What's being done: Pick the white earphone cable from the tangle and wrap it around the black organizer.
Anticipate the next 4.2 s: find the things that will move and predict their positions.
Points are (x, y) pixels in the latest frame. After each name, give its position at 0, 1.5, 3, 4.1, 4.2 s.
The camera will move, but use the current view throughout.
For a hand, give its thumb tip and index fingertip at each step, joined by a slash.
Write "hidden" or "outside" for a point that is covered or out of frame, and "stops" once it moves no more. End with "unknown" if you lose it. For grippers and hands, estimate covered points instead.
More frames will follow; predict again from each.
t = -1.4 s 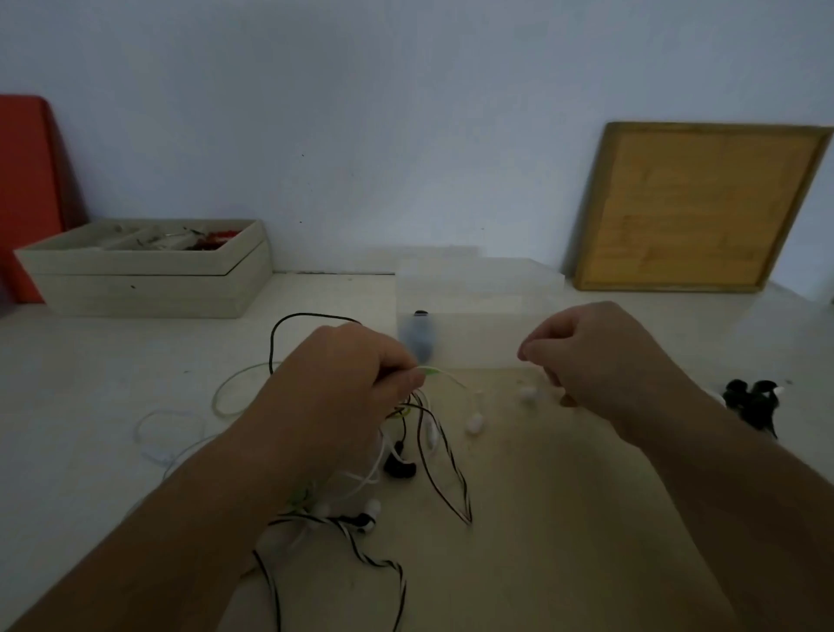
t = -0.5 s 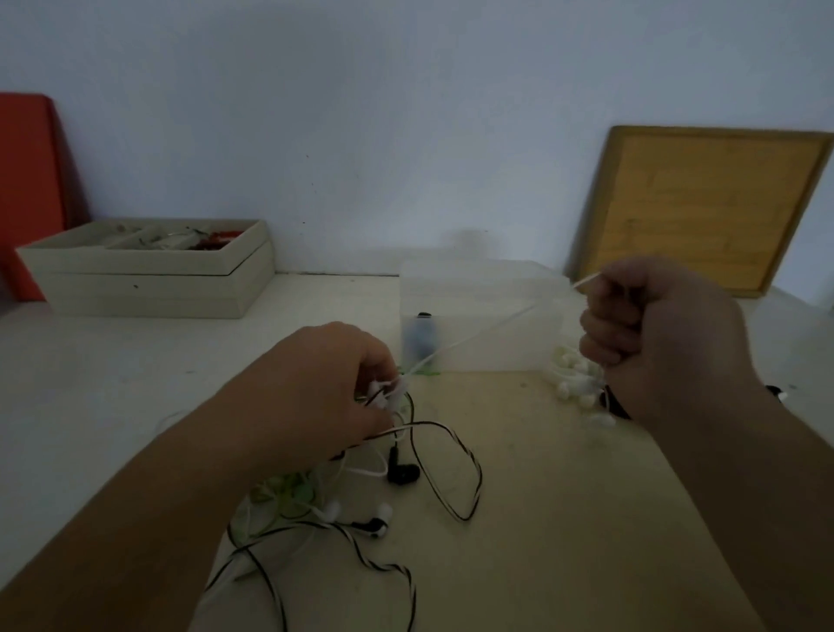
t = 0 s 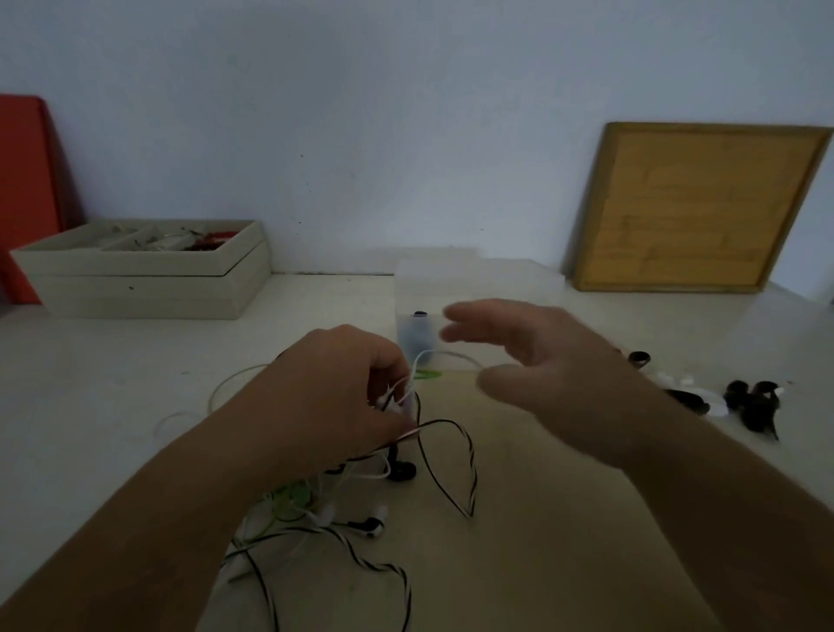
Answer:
white earphone cable: (424, 358) (569, 374) (532, 433) (568, 222) (609, 190)
tangle of multicolored earphones: (326, 476) (311, 465) (303, 448) stops
left hand: (421, 416)/(392, 411) (400, 394)/(390, 406) (323, 319)/(321, 338) (394, 368)/(383, 385) (392, 354)/(385, 369)
right hand: (475, 377)/(439, 311) (562, 350)/(555, 361) (532, 389)/(546, 409) (558, 252)/(525, 250) (633, 235)/(556, 238)

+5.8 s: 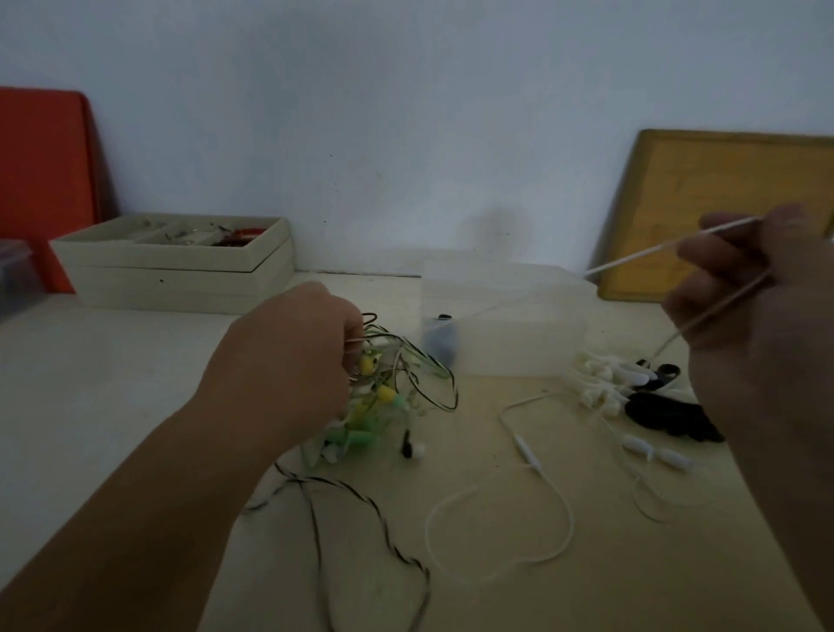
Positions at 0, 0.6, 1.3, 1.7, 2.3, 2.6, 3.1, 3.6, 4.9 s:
white earphone cable: (717, 261) (626, 352) (615, 355) (562, 425) (532, 483) (594, 431) (588, 398) (523, 413) (551, 428)
tangle of multicolored earphones: (358, 410) (366, 423) (343, 401) stops
left hand: (323, 368)/(353, 367) (353, 378)/(363, 394) (472, 357)/(479, 322) (516, 390)/(530, 401) (492, 450)/(529, 469) (508, 427)/(515, 425) (540, 362)/(549, 390) (506, 354)/(548, 360) (517, 393)/(524, 398)
right hand: (774, 226)/(706, 238) (634, 266)/(619, 283) (621, 293)/(589, 301) (560, 336)/(551, 382) (514, 440)/(538, 439) (600, 317)/(595, 325) (618, 265)/(620, 260) (697, 300)/(691, 283) (561, 325)/(565, 348)

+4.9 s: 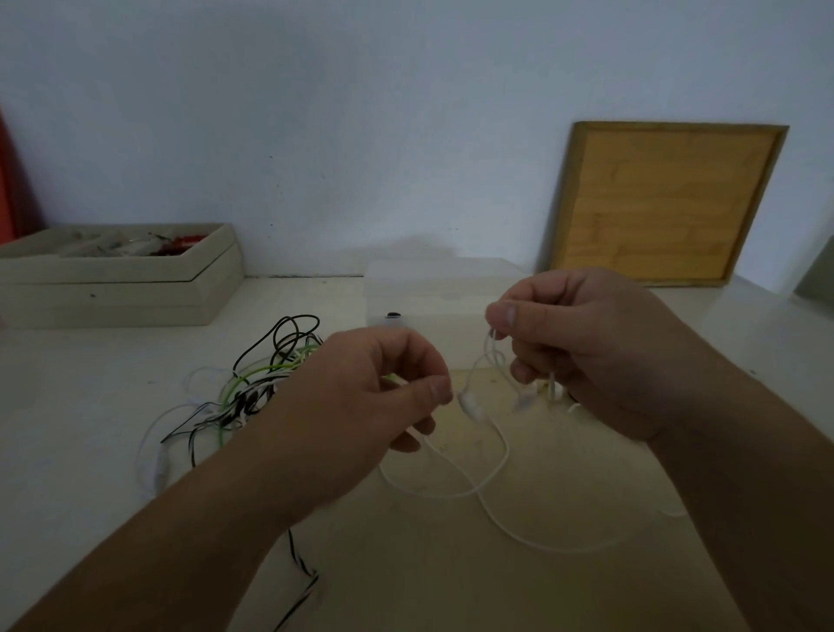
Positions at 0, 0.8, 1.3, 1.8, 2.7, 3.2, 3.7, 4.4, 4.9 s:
white earphone cable: (480, 417) (463, 404) (461, 407) (459, 406) (462, 406) (467, 403) (472, 405) (591, 420) (686, 414)
long black cable organizer: (587, 400) (587, 400) (587, 400) (587, 400) (587, 400) (587, 400) (587, 400) (587, 400) (574, 364)
left hand: (450, 385)/(454, 390) (432, 339)/(452, 312) (453, 350)/(459, 314) (449, 360)/(441, 329) (416, 360)/(446, 336) (421, 370)/(441, 365) (466, 362)/(476, 369) (497, 400)/(506, 439) unknown
right hand: (481, 315)/(489, 338) (471, 355)/(467, 364) (453, 345)/(460, 384) (454, 342)/(446, 391) (447, 340)/(476, 382) (485, 325)/(484, 344) (492, 315)/(471, 315) (638, 297)/(628, 321) (709, 301)/(719, 329)

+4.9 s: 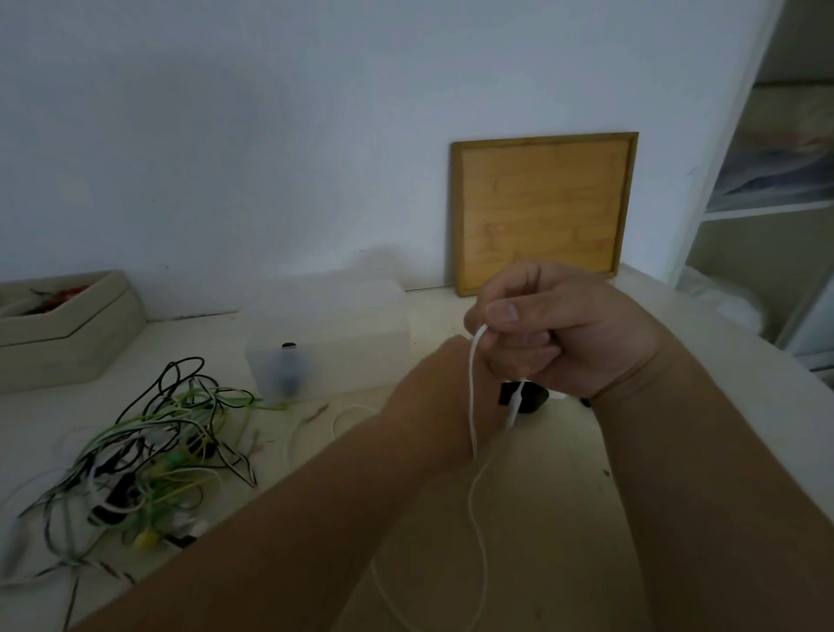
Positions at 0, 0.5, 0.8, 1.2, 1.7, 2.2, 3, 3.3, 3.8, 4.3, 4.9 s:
white earphone cable: (476, 417) (410, 411) (351, 423) (336, 437) (358, 439) (347, 458) (336, 459) (338, 460) (325, 434) (316, 436) (376, 435)
long black cable organizer: (438, 374) (397, 349) (281, 379) (287, 402) (303, 412) (284, 405) (270, 409) (317, 406) (281, 381) (249, 383) (285, 408)
right hand: (483, 313)/(500, 336) (437, 339)/(421, 362) (362, 374)/(357, 380) (351, 325)/(342, 349) (410, 259)/(403, 278) (343, 358)/(379, 348) (298, 420)/(291, 408) (316, 424)/(308, 419) (327, 378)/(320, 381) (291, 391)/(300, 398) (456, 259)/(425, 296)

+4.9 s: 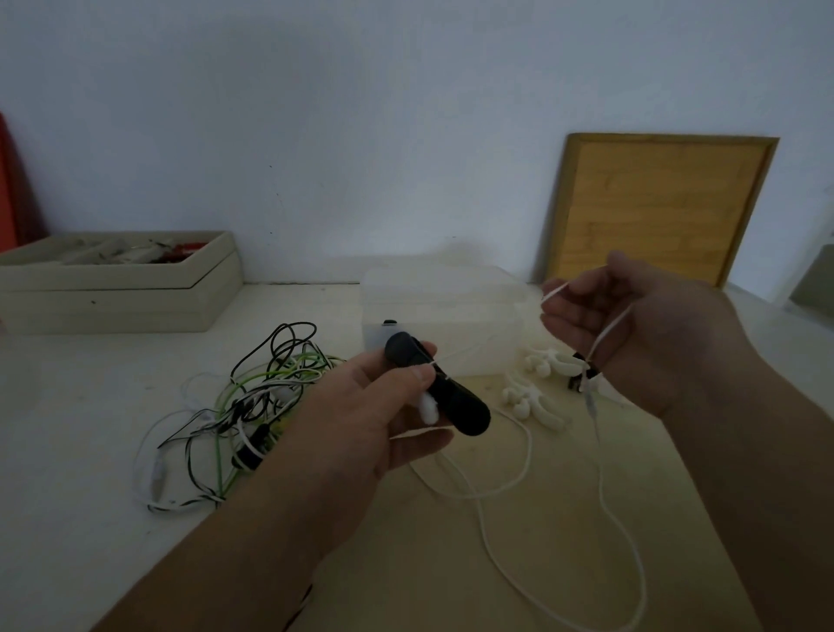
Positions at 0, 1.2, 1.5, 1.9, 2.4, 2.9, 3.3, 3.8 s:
white earphone cable: (508, 424) (510, 402) (502, 411) (506, 398) (506, 418) (457, 439) (442, 420) (497, 408)
long black cable organizer: (438, 383) (408, 371) (411, 382) (432, 393) (472, 417) (417, 351) (399, 358) (484, 415)
left hand: (425, 370)/(442, 349) (414, 374)/(429, 296) (423, 375)/(420, 313) (438, 390)/(452, 371) (474, 407)/(494, 376) (405, 354)/(415, 338) (398, 355)/(403, 341) (493, 413)/(496, 400)
right hand: (600, 254)/(576, 288) (543, 362)/(530, 310) (516, 370)/(515, 364) (518, 315)/(519, 318) (489, 305)/(492, 316) (432, 410)/(423, 419) (433, 406)/(438, 436) (484, 305)/(484, 336)

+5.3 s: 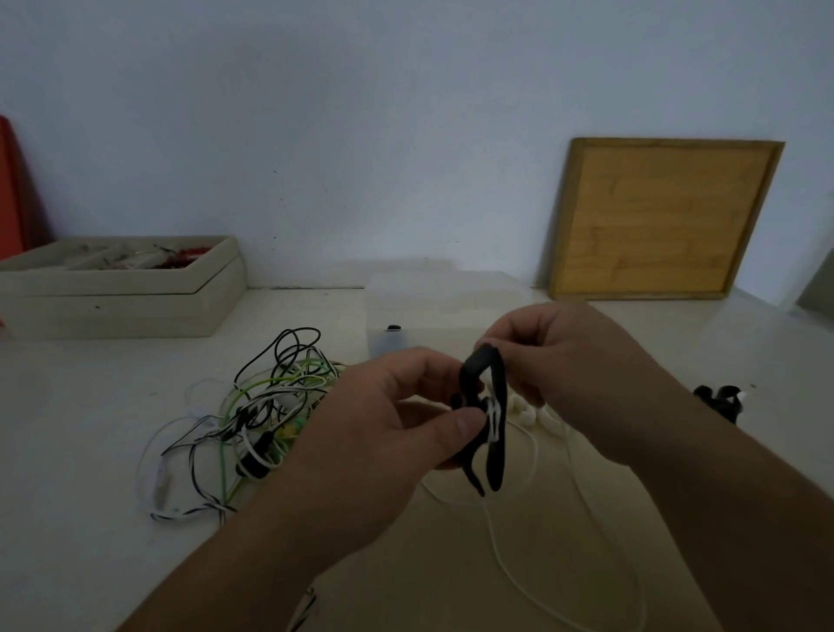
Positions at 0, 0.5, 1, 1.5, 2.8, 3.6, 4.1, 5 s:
white earphone cable: (495, 424) (426, 403) (478, 396) (499, 416) (483, 398) (452, 350) (517, 333) (411, 372)
long black cable organizer: (483, 417) (387, 349) (449, 417) (484, 439) (468, 428) (339, 320) (366, 331) (392, 346)
left hand: (483, 414)/(486, 395) (381, 345)/(382, 339) (448, 413)/(460, 392) (479, 434)/(490, 422) (461, 420)/(478, 407) (326, 308)/(337, 302) (351, 322)/(362, 318) (381, 339)/(394, 329)
right hand: (474, 341)/(476, 372) (426, 399)/(425, 440) (489, 320)/(495, 336) (494, 313)/(493, 318) (475, 336)/(488, 352) (520, 353)/(509, 370) (661, 229)/(642, 223) (430, 405)/(419, 447)

